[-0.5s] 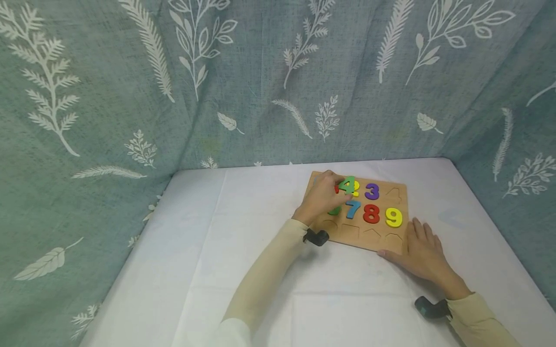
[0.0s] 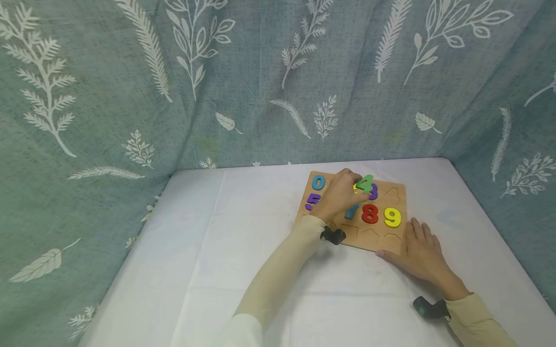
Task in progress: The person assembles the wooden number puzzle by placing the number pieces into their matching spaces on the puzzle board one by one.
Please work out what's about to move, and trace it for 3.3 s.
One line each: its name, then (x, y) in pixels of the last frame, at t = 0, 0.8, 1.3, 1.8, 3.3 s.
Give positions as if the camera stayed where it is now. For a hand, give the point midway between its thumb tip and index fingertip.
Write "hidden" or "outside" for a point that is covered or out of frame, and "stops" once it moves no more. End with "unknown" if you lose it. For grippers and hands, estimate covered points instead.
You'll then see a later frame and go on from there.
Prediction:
green wooden number 4: (366, 183) (382, 187) (387, 191) (392, 192) (395, 194)
left hand: (355, 188) (372, 190) (377, 193) (381, 196) (383, 200)

